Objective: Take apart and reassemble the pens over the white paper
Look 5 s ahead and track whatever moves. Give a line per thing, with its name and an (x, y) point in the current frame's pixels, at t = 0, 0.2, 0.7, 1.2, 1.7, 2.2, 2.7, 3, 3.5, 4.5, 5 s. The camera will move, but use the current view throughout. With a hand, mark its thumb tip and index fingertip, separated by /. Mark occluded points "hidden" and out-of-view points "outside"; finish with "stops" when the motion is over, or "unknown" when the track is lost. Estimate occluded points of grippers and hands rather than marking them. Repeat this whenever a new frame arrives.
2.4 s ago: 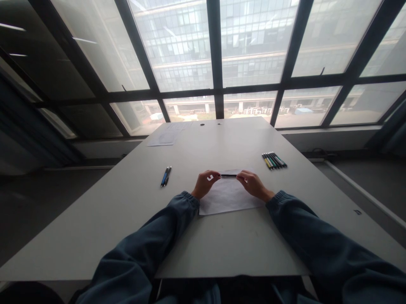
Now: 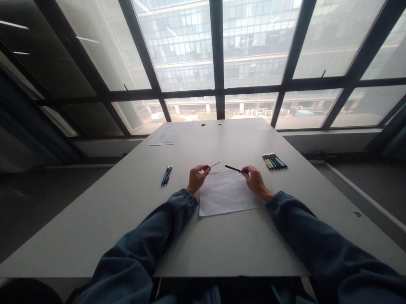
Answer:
black pen barrel: (235, 170) (239, 167) (238, 168) (231, 173) (230, 174) (229, 175) stops
thin pen refill: (213, 166) (215, 167) (217, 169) (219, 174) hidden hidden hidden hidden hidden hidden hidden
left hand: (211, 168)/(211, 170) (212, 170)/(212, 171) (213, 171)/(214, 173) (218, 175)/(219, 176) (220, 176)/(221, 175) (221, 177)/(220, 173) (220, 176)/(219, 173) (221, 176)/(218, 179) (221, 177)/(219, 176) (220, 176)/(221, 170) (218, 173)/(213, 186)
right hand: (244, 172)/(242, 172) (247, 170)/(246, 169) (247, 170)/(245, 170) (242, 174)/(239, 174) (241, 175)/(239, 174) (240, 175)/(238, 175) (240, 175)/(237, 176) (241, 175)/(238, 175) (241, 175)/(236, 174) (238, 177)/(237, 179) (237, 178)/(236, 180)

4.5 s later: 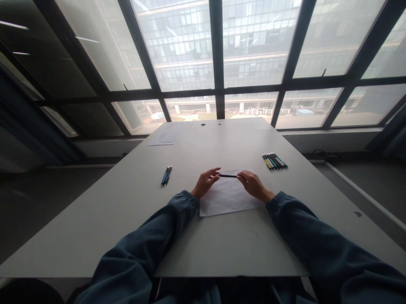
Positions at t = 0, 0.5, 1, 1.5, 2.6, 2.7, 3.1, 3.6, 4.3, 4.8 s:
left hand: (220, 176)/(221, 170) (218, 173)/(213, 186) (220, 176)/(219, 179) (220, 175)/(220, 169) (217, 173)/(213, 186) (218, 173)/(214, 185) (219, 174)/(216, 183) (221, 176)/(219, 177) (215, 173)/(212, 185) (220, 175)/(217, 182)

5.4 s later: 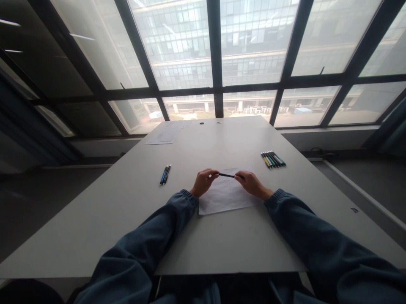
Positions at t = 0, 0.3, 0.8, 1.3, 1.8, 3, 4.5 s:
black pen barrel: (228, 175) (227, 174) (236, 162) (261, 162) (260, 164) (262, 161) (264, 161)
left hand: (219, 174)/(219, 175) (216, 172)/(217, 170) (210, 170)/(208, 158) (212, 173)/(210, 159) (213, 174)/(216, 164) (216, 177)/(221, 178) (218, 179)/(222, 180)
right hand: (235, 177)/(235, 178) (236, 177)/(232, 176) (246, 169)/(243, 164) (265, 168)/(264, 166) (263, 172)/(265, 171) (266, 170)/(268, 171) (268, 169)/(270, 170)

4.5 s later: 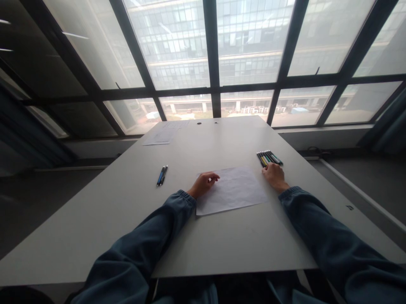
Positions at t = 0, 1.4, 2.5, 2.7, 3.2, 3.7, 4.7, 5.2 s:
blue pen with black grip: (160, 176) (160, 176) (160, 176) (160, 176) (160, 176) (159, 176) (181, 156) (224, 170)
left hand: (215, 179)/(219, 180) (215, 180)/(219, 180) (215, 181)/(220, 181) (214, 179)/(219, 178) (165, 163)/(164, 163) (164, 171)/(161, 171) (180, 152)/(180, 152) (217, 172)/(216, 169)
right hand: (265, 168)/(267, 170) (264, 168)/(266, 170) (231, 184)/(226, 179) (231, 183)/(227, 179) (232, 184)/(227, 179) (232, 184)/(227, 179) (232, 182)/(227, 178) (237, 171)/(236, 170)

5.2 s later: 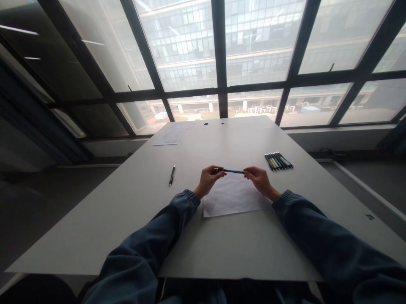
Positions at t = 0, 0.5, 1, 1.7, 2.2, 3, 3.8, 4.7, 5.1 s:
left hand: (225, 173)/(223, 169) (221, 171)/(221, 168) (221, 172)/(221, 169) (221, 172)/(220, 170) (220, 171)/(220, 171) (220, 171)/(220, 175) (219, 170)/(220, 176) (219, 170)/(219, 179) (218, 170)/(217, 180)

